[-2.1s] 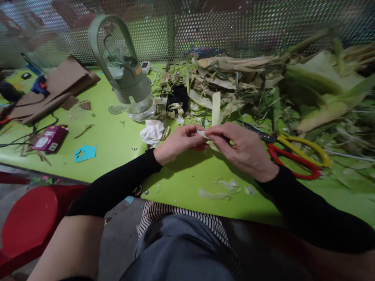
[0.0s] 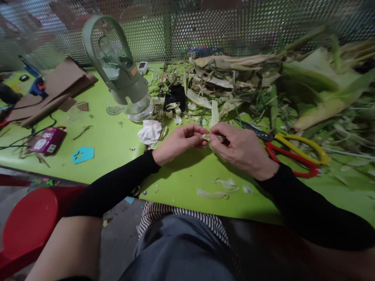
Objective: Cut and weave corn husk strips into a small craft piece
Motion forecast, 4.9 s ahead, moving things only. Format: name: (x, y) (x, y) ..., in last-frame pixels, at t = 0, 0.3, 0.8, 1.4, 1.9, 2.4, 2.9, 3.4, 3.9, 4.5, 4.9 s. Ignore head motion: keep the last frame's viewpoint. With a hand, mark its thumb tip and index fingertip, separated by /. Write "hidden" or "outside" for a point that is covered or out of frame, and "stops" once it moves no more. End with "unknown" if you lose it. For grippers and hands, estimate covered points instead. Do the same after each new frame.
woven corn husk strip piece: (207, 137) (208, 138) (207, 139) (209, 137) (206, 139) (206, 138) (208, 136) (208, 136) (210, 135) (208, 134) (209, 129)
left hand: (205, 137)/(207, 134) (208, 138)/(206, 135) (208, 135)/(205, 134) (209, 136)/(204, 135) (205, 137)/(204, 135) (205, 138)/(205, 133) (208, 136)/(207, 133) (211, 137)/(205, 136) (209, 137)/(203, 138) (208, 144)/(207, 136) (208, 132)/(207, 127)
right hand: (210, 136)/(211, 141) (211, 135)/(213, 142) (209, 135)/(207, 141) (211, 136)/(212, 141) (210, 136)/(209, 140) (210, 136)/(210, 140) (212, 133)/(213, 139) (211, 134)/(211, 137) (209, 137)/(206, 136) (211, 138)/(204, 138) (214, 125)/(218, 129)

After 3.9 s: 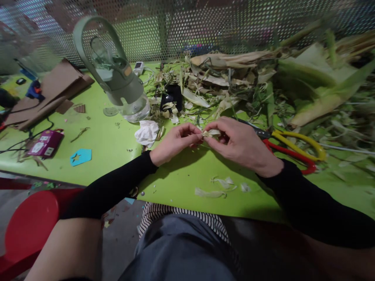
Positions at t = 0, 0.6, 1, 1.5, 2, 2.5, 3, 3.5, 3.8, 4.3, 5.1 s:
woven corn husk strip piece: (206, 133) (204, 133) (204, 128) (201, 130) (196, 131) (205, 128) (207, 131) (212, 133) (214, 135) (205, 135) (213, 141)
left hand: (205, 136)/(200, 137) (204, 143)/(204, 135) (204, 130)/(203, 126) (205, 124)/(197, 133) (200, 116)/(190, 128) (205, 132)/(200, 136) (205, 131)/(200, 133) (213, 138)/(205, 141) (208, 139)/(201, 141) (203, 140)/(203, 143) (212, 144)/(210, 147)
right hand: (205, 136)/(202, 135) (207, 137)/(201, 137) (209, 123)/(214, 127) (202, 128)/(203, 131) (207, 124)/(202, 130) (203, 134)/(206, 138) (201, 126)/(207, 135) unknown

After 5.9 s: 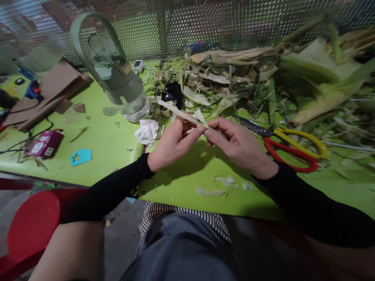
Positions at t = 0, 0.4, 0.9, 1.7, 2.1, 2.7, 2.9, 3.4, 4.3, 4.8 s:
woven corn husk strip piece: (205, 126) (205, 127) (204, 133) (211, 135) (209, 136) (214, 144) (214, 148) (207, 138) (203, 133) (207, 134)
left hand: (205, 126)/(196, 129) (198, 128)/(197, 136) (199, 138)/(195, 147) (204, 140)/(207, 145) (208, 141)/(206, 137) (219, 150)/(218, 150) (217, 152)/(216, 156) (212, 142)/(211, 144) (209, 136)/(203, 137) (208, 134)/(208, 137)
right hand: (199, 131)/(203, 137) (200, 130)/(195, 128) (196, 133)/(199, 135) (206, 122)/(213, 135) (206, 126)/(207, 131) (209, 126)/(211, 130) (208, 128)/(211, 132) (206, 121)/(208, 130) (201, 130)/(202, 133) (206, 126)/(204, 130)

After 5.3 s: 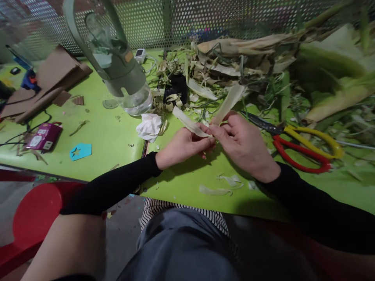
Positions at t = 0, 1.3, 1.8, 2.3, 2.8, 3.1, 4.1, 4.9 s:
woven corn husk strip piece: (210, 134) (212, 133) (209, 122) (209, 126) (207, 123) (209, 126) (206, 121) (207, 125)
left hand: (217, 139)/(213, 140) (210, 135)/(211, 134) (209, 128)/(214, 124) (206, 131)/(210, 125) (204, 126)/(201, 136) (204, 135)/(198, 140) (208, 117)/(209, 121) (209, 125)/(205, 128)
right hand: (205, 124)/(212, 128) (212, 117)/(215, 125) (203, 128)/(220, 141) (204, 133)/(211, 147) (205, 130)/(210, 143) (209, 137)/(225, 152) (209, 130)/(208, 133) (209, 123)/(222, 141)

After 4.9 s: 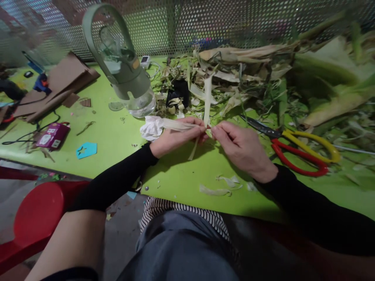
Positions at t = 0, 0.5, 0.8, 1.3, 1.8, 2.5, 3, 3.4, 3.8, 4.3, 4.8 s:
woven corn husk strip piece: (207, 127) (208, 117) (206, 105) (209, 105) (213, 116) (228, 127) (214, 131) (205, 130) (201, 123) (205, 126) (216, 132)
left hand: (209, 127)/(206, 130) (203, 123)/(208, 114) (201, 125)/(207, 102) (201, 121)/(212, 94) (210, 141)/(216, 97) (201, 113)/(207, 110) (212, 137)/(215, 112) (203, 127)/(210, 127) (206, 122)/(210, 118) (209, 126)/(207, 129) (208, 138)/(211, 128)
right hand: (209, 126)/(222, 143) (239, 106)/(232, 108) (239, 107)/(248, 103) (243, 107)/(246, 108) (210, 129)/(208, 133) (224, 124)/(223, 133) (220, 126)/(222, 136) (211, 131)/(209, 137) (204, 143)/(191, 148) (202, 147)/(191, 150) (219, 113)/(222, 131)

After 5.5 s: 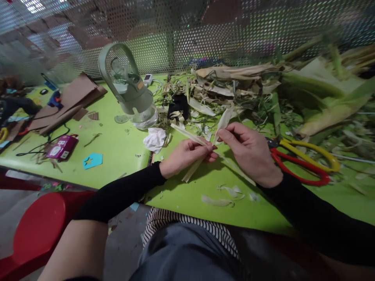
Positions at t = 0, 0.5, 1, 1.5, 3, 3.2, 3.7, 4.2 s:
woven corn husk strip piece: (213, 147) (205, 141) (201, 137) (203, 139) (206, 142) (205, 142) (203, 141) (207, 144)
left hand: (215, 146)/(213, 149) (200, 136)/(209, 139) (204, 131)/(202, 142) (209, 137)/(207, 139) (207, 140)/(205, 140) (204, 136)/(207, 140) (208, 139)/(206, 140) (216, 146)/(210, 144)
right hand: (215, 129)/(218, 140) (226, 125)/(224, 123) (204, 152)/(197, 151) (206, 155)/(197, 155) (215, 142)/(215, 147) (216, 135)/(214, 141) (209, 151)/(201, 152) (212, 138)/(208, 140)

